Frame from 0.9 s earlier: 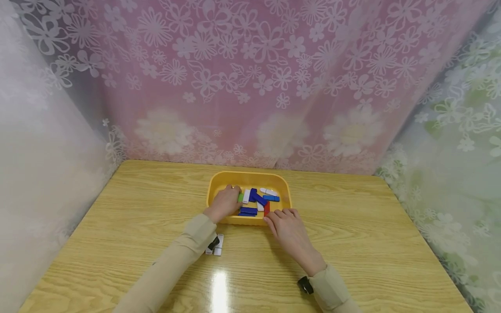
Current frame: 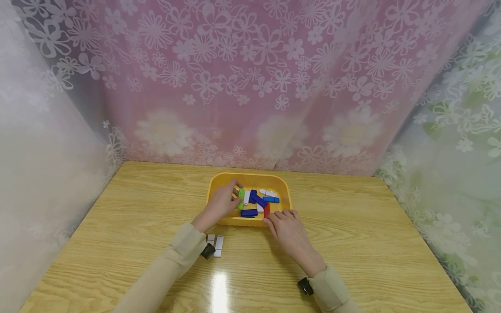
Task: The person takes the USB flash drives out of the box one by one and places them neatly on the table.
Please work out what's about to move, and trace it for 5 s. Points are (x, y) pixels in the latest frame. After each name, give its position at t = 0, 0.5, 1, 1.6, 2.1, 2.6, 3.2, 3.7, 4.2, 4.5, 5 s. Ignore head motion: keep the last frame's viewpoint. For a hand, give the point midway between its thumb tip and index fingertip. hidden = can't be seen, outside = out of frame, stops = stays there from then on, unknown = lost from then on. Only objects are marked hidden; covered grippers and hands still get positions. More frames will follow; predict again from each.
green USB flash drive: (241, 198) (238, 207) (237, 235) (236, 245) (235, 243) (229, 245) stops
left hand: (248, 194) (246, 202) (245, 228) (244, 240) (244, 243) (239, 243) (241, 221) (254, 201) (258, 205) stops

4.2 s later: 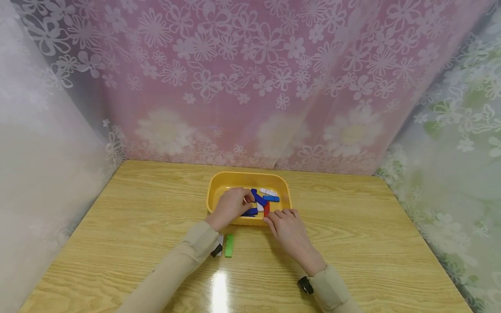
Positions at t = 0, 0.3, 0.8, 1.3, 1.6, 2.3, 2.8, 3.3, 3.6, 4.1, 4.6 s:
dark blue USB flash drive: (250, 211) (251, 211) (250, 206) (251, 197) (252, 199) (245, 234) (243, 243) (240, 245) stops
left hand: (258, 204) (260, 207) (256, 206) (261, 196) (262, 196) (256, 228) (253, 239) (252, 245) (252, 239) (246, 212) (253, 188)

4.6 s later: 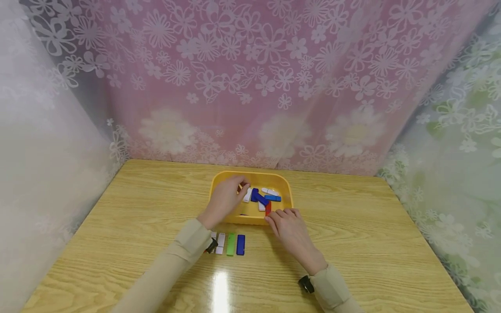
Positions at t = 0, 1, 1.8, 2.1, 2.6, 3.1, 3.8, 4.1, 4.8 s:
white USB flash drive: (248, 195) (248, 196) (245, 196) (244, 194) (248, 208) (251, 236) (252, 243) stops
left hand: (255, 187) (255, 198) (254, 190) (253, 190) (257, 203) (260, 229) (262, 237) (260, 240) (260, 241)

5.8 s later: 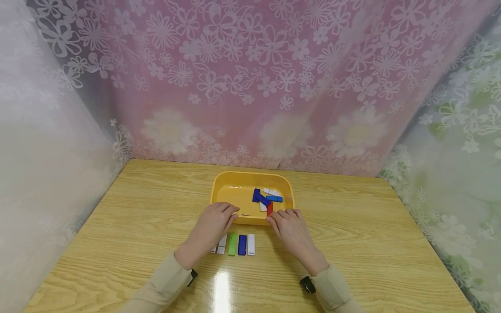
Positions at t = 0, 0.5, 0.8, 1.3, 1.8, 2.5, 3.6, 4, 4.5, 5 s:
dark blue USB flash drive: (264, 200) (264, 200) (264, 200) (264, 200) (262, 198) (260, 197) (265, 239) (265, 242) (259, 244) (259, 244)
right hand: (274, 220) (273, 219) (274, 220) (274, 203) (266, 196) (263, 196) (269, 237) (269, 242) (264, 244) (265, 244)

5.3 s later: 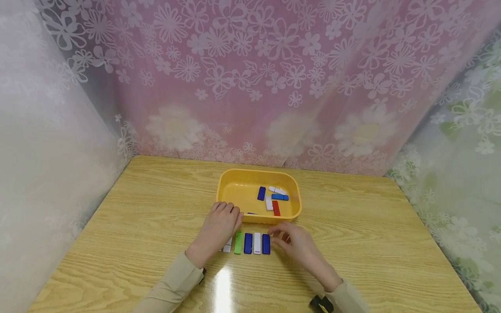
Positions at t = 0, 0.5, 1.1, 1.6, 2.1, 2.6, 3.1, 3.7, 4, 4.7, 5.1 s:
dark blue USB flash drive: (261, 193) (261, 193) (261, 193) (262, 193) (262, 193) (265, 189) (281, 201) (280, 242) (279, 246) stops
right hand: (276, 236) (282, 205) (268, 191) (265, 192) (264, 192) (268, 186) (284, 195) (283, 236) (282, 241) (283, 236) (286, 225)

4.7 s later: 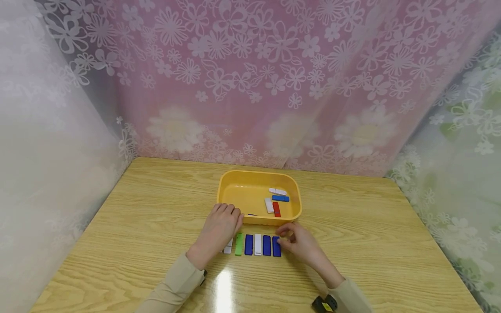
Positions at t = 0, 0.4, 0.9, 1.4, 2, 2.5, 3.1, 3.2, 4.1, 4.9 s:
white USB flash drive: (269, 206) (269, 206) (269, 206) (269, 206) (265, 204) (268, 193) (284, 201) (286, 206) (287, 245) (286, 245)
right hand: (283, 237) (287, 226) (284, 199) (274, 199) (267, 203) (271, 190) (286, 197) (290, 202) (290, 242) (294, 228)

